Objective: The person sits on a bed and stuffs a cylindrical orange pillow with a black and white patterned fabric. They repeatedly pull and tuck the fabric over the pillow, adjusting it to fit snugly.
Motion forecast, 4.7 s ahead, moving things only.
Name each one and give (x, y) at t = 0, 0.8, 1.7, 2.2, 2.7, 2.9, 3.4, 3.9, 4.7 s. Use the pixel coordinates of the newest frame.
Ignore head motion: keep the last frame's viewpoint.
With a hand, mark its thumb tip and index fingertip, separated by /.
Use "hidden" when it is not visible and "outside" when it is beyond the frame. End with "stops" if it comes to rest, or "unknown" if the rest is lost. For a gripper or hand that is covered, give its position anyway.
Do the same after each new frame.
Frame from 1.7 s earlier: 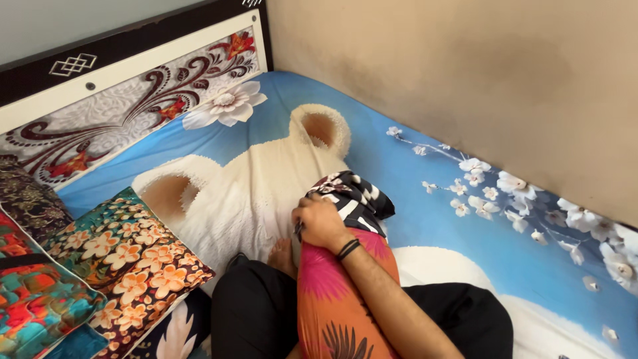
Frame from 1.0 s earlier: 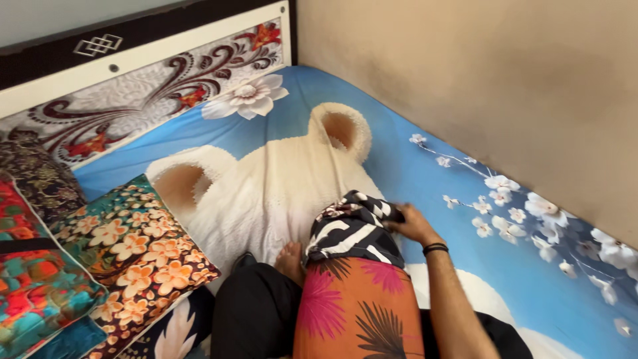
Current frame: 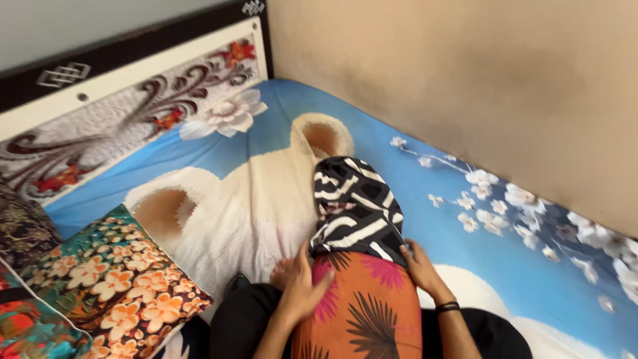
orange leaf-print bolster pillow: (361, 304) (368, 302) (370, 309) (370, 317) (370, 323) (369, 322) (367, 322) (372, 321) (343, 315)
black and white patterned pillow cover: (357, 212) (351, 204) (355, 208) (357, 215) (359, 215) (359, 216) (359, 215) (363, 213) (344, 216)
left hand: (332, 272)/(302, 241) (329, 253)/(324, 244) (340, 253)/(339, 241) (319, 257)/(319, 247) (318, 272)/(318, 268) (318, 270)/(319, 249) (314, 265)/(317, 252) (314, 274)/(313, 266) (315, 355)/(330, 327)
right hand: (401, 246)/(405, 239) (395, 246)/(403, 231) (401, 249)/(395, 246) (413, 257)/(411, 245) (420, 276)/(415, 264) (418, 278)/(416, 275) (406, 276)/(412, 273) (417, 285)/(421, 278) (335, 243)/(331, 236)

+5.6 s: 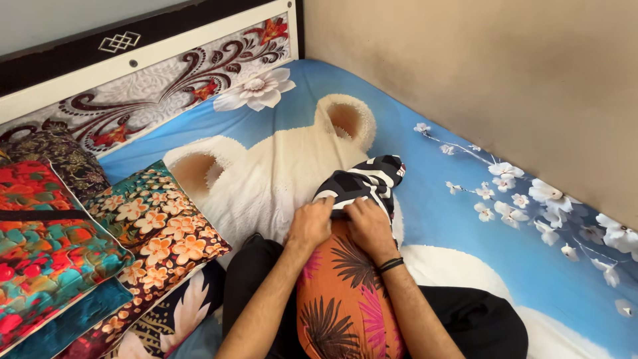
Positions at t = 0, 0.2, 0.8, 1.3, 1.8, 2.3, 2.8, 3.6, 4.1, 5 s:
orange leaf-print bolster pillow: (346, 284) (347, 285) (348, 291) (359, 286) (352, 268) (330, 268) (329, 275) (351, 272) (370, 275) (371, 284)
black and white patterned pillow cover: (359, 189) (355, 194) (352, 206) (361, 199) (371, 181) (352, 181) (353, 184) (366, 195) (365, 190) (369, 200)
left hand: (327, 218)/(327, 206) (319, 227)/(322, 215) (294, 243)/(301, 224) (302, 240)/(308, 224) (324, 218)/(328, 217) (311, 226)/(302, 207) (333, 227)/(331, 195) (331, 210)/(323, 207) (343, 219)/(341, 215) (327, 231)/(325, 217)
right hand: (353, 218)/(351, 211) (380, 224)/(376, 210) (393, 252)/(395, 238) (419, 243)/(415, 222) (350, 190)/(342, 186) (346, 212)/(348, 196) (342, 218)/(343, 211) (408, 226)/(403, 208) (410, 219)/(402, 209) (412, 234)/(411, 218)

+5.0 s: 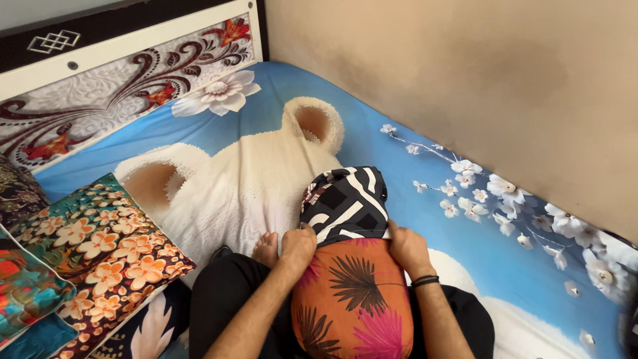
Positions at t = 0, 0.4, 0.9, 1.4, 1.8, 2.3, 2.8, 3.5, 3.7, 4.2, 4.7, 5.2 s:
orange leaf-print bolster pillow: (352, 291) (342, 303) (342, 306) (359, 262) (335, 272) (341, 275) (342, 277) (346, 290) (343, 288) (343, 291) (342, 296) (345, 287)
black and white patterned pillow cover: (346, 204) (350, 216) (360, 220) (377, 169) (366, 187) (363, 185) (363, 186) (357, 198) (353, 196) (350, 199) (356, 204) (348, 197)
left hand: (304, 238)/(302, 224) (305, 248)/(304, 248) (303, 255)/(305, 253) (307, 252)/(305, 238) (283, 254)/(273, 230) (330, 229)/(315, 214) (310, 211)/(310, 197) (295, 244)/(305, 219) (300, 232)/(307, 218) (315, 237)/(311, 238) (308, 245)/(312, 234) (365, 239)/(355, 209)
right hand: (391, 237)/(389, 221) (403, 262)/(399, 248) (406, 282)/(409, 275) (318, 198)/(312, 194) (309, 213)/(303, 206) (363, 217)/(361, 214) (375, 223)/(374, 213) (405, 268)/(402, 265) (391, 253)/(399, 242) (377, 244)/(375, 241) (396, 280)/(396, 259) (364, 206)/(366, 199)

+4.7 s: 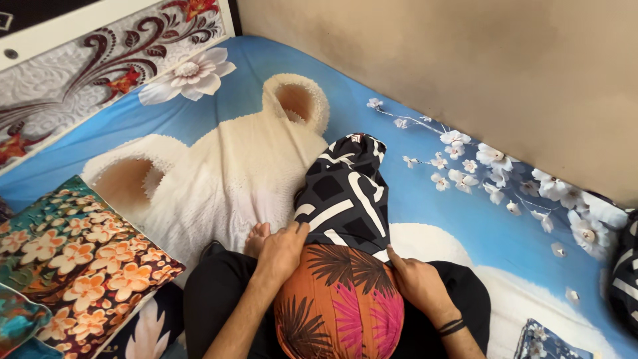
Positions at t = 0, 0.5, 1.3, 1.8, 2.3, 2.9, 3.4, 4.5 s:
orange leaf-print bolster pillow: (339, 294) (341, 285) (353, 284) (341, 243) (336, 239) (340, 247) (342, 248) (345, 262)
black and white patterned pillow cover: (345, 197) (336, 191) (351, 193) (347, 149) (338, 164) (341, 162) (340, 168) (365, 186)
left hand: (299, 245)/(302, 234) (358, 233)/(344, 203) (327, 240)/(306, 214) (346, 235)/(341, 222) (346, 266)/(344, 252) (319, 205)/(321, 205) (306, 206)/(306, 184) (314, 213)/(316, 199)
right hand: (393, 272)/(391, 250) (354, 198)/(355, 190) (400, 234)/(388, 230) (304, 213)/(311, 175) (343, 194)/(343, 193) (351, 195)/(355, 177) (378, 204)/(371, 192) (404, 253)/(409, 257)

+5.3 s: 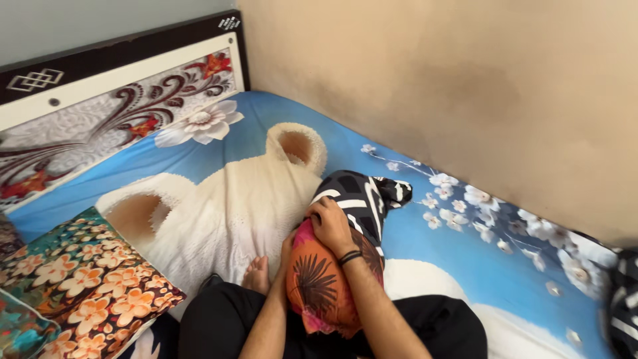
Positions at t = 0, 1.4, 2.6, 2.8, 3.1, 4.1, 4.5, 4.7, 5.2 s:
orange leaf-print bolster pillow: (329, 267) (320, 285) (328, 294) (329, 289) (334, 272) (355, 231) (344, 258) (341, 262) (332, 257)
black and white patterned pillow cover: (357, 202) (338, 207) (337, 218) (336, 217) (345, 209) (344, 142) (324, 192) (326, 195) (322, 185)
left hand: (303, 221)/(307, 216) (299, 233)/(300, 231) (286, 258)/(284, 241) (283, 255)/(283, 246) (283, 233)/(284, 231) (347, 249)/(350, 236) (319, 289)/(321, 276) (307, 267)/(310, 264) (315, 221)/(311, 210)
right hand: (310, 215)/(307, 212) (315, 242)/(321, 222) (366, 259)/(375, 246) (372, 260)/(376, 244) (394, 249)/(396, 237) (303, 205)/(296, 202) (353, 224)/(361, 202) (365, 230)/(375, 221) (338, 218)/(342, 214)

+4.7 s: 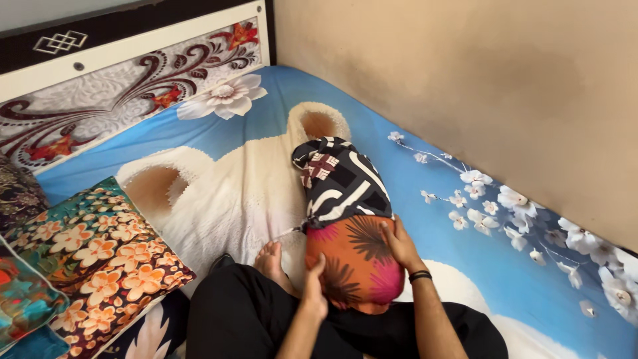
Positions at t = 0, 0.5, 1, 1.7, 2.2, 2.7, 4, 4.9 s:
orange leaf-print bolster pillow: (354, 253) (346, 249) (345, 260) (344, 257) (340, 265) (346, 273) (345, 283) (353, 246)
black and white patterned pillow cover: (343, 182) (341, 173) (343, 178) (341, 182) (340, 190) (348, 198) (347, 202) (382, 156)
left hand: (318, 257)/(321, 253) (330, 210)/(328, 198) (323, 232)/(334, 224) (313, 210)/(312, 187) (299, 230)/(302, 203) (303, 243)/(311, 216) (311, 261)/(320, 253) (349, 251)/(357, 246)
right hand: (382, 223)/(393, 214) (355, 209)/(360, 204) (353, 223)/(354, 208) (388, 221)/(387, 209) (391, 237)/(388, 225) (396, 260)/(397, 259) (391, 259)/(386, 247) (315, 197)/(305, 191)

